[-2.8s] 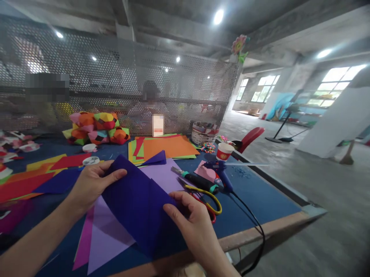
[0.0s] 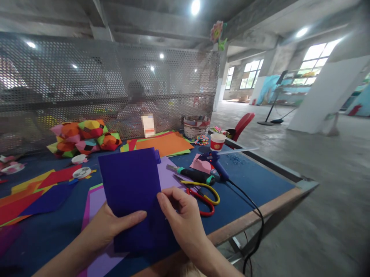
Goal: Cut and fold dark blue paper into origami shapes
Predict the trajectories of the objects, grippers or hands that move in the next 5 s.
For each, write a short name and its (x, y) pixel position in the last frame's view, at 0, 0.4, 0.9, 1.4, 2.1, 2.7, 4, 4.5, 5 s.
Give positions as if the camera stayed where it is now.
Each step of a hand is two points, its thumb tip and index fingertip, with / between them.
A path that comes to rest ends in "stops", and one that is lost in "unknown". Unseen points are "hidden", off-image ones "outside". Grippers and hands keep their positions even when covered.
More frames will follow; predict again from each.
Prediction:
dark blue paper sheet: (133, 196) (133, 196) (140, 195) (143, 187) (144, 179) (139, 199) (140, 211) (134, 210) (134, 210)
red and yellow scissors: (199, 194) (199, 194) (199, 194) (199, 194) (199, 194) (199, 194) (199, 194) (193, 192) (191, 199)
left hand: (151, 210)/(144, 193) (149, 210)/(145, 194) (156, 216)/(154, 194) (163, 226)/(151, 247) (161, 220)/(143, 248) (146, 235)/(121, 258) (157, 230)/(155, 213) (156, 226)/(162, 203) (155, 229)/(161, 204)
right hand: (158, 194)/(156, 205) (156, 195)/(156, 208) (164, 190)/(164, 200) (166, 181)/(166, 191) (165, 175)/(165, 184) (157, 189)/(158, 198) (190, 202)/(184, 204) (197, 197)/(193, 192) (193, 206)/(187, 191)

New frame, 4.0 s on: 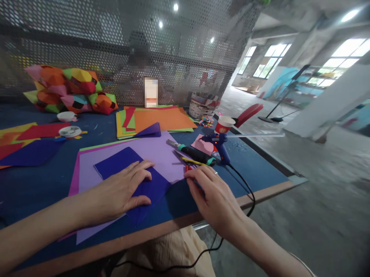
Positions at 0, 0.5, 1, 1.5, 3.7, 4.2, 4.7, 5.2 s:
red and yellow scissors: (192, 164) (193, 169) (194, 176) (175, 167) (154, 181) (133, 208) (168, 179) (182, 169)
left hand: (151, 198)/(151, 183) (151, 195)/(158, 175) (150, 197)/(157, 176) (150, 200)/(157, 178) (148, 194)/(155, 189) unknown
right hand: (190, 178)/(183, 179) (195, 175)/(192, 169) (192, 183)/(187, 167) (158, 158)/(169, 162) (130, 189)/(139, 189) (114, 235)/(116, 215) (152, 197)/(145, 190) (181, 167)/(181, 162)

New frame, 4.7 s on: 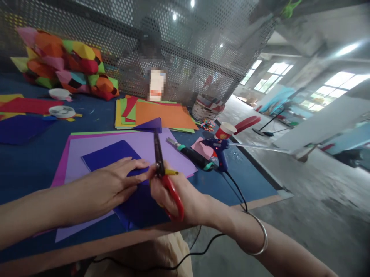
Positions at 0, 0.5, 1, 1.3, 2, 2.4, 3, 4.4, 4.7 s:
dark blue paper sheet: (120, 171) (120, 171) (120, 171) (126, 187) (124, 185) (126, 197) (148, 186) (144, 176) (143, 177)
red and yellow scissors: (165, 178) (181, 170) (193, 159) stops
black and teal utility knife: (193, 155) (193, 155) (189, 152) (198, 149) (194, 158) (210, 205) (218, 227) (212, 251) (206, 249)
right hand: (147, 195)/(139, 188) (179, 168)/(180, 163) (192, 157)/(188, 150) (200, 155)/(194, 146) (192, 163)/(189, 151) (205, 207)/(198, 187) (211, 228)/(204, 211) (199, 244)/(178, 217) (197, 246)/(175, 218)

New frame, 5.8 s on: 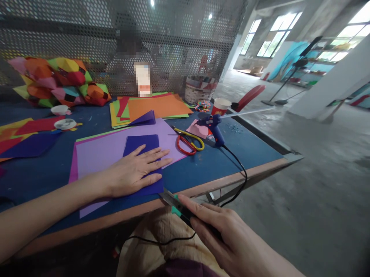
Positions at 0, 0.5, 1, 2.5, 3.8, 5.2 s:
black and teal utility knife: (193, 218) (188, 212) (186, 217) (180, 222) (182, 210) (171, 228)
right hand: (191, 220)/(171, 197) (190, 214)/(171, 193) (187, 216)/(168, 193) (180, 222)/(159, 200) (182, 209)/(160, 193) (174, 231)/(154, 204)

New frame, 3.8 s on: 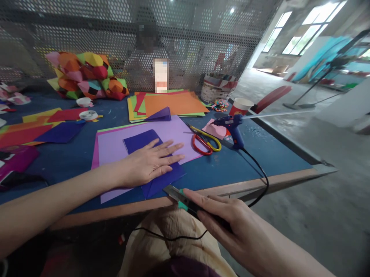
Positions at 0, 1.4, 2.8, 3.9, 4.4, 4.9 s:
black and teal utility knife: (198, 210) (186, 227) hidden (206, 154) stops
left hand: (171, 167)/(182, 155) (175, 178)/(188, 159) (173, 178)/(185, 159) (162, 160)/(159, 144) (156, 136)/(155, 135) (155, 135)/(156, 130)
right hand: (198, 209)/(176, 190) (189, 230)/(169, 200) unknown

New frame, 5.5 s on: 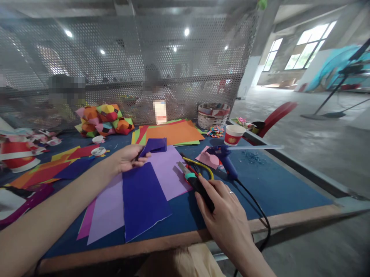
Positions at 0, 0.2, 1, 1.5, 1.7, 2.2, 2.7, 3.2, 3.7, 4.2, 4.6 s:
dark blue paper sheet: (145, 200) (145, 200) (152, 202) (102, 250) (106, 258) (128, 203) (134, 199) (128, 193) (126, 196) (129, 194) (132, 195)
black and teal utility knife: (199, 189) (200, 188) (199, 188) (205, 195) stops
right hand: (199, 192)/(197, 178) (200, 191)/(198, 178) (197, 190)/(199, 175) (171, 194)/(160, 179) (154, 206)/(142, 206) (157, 216)/(149, 216) (155, 228)/(155, 200) (159, 214)/(153, 219) (153, 205)/(157, 220) (156, 194)/(160, 209) (158, 199)/(161, 209)

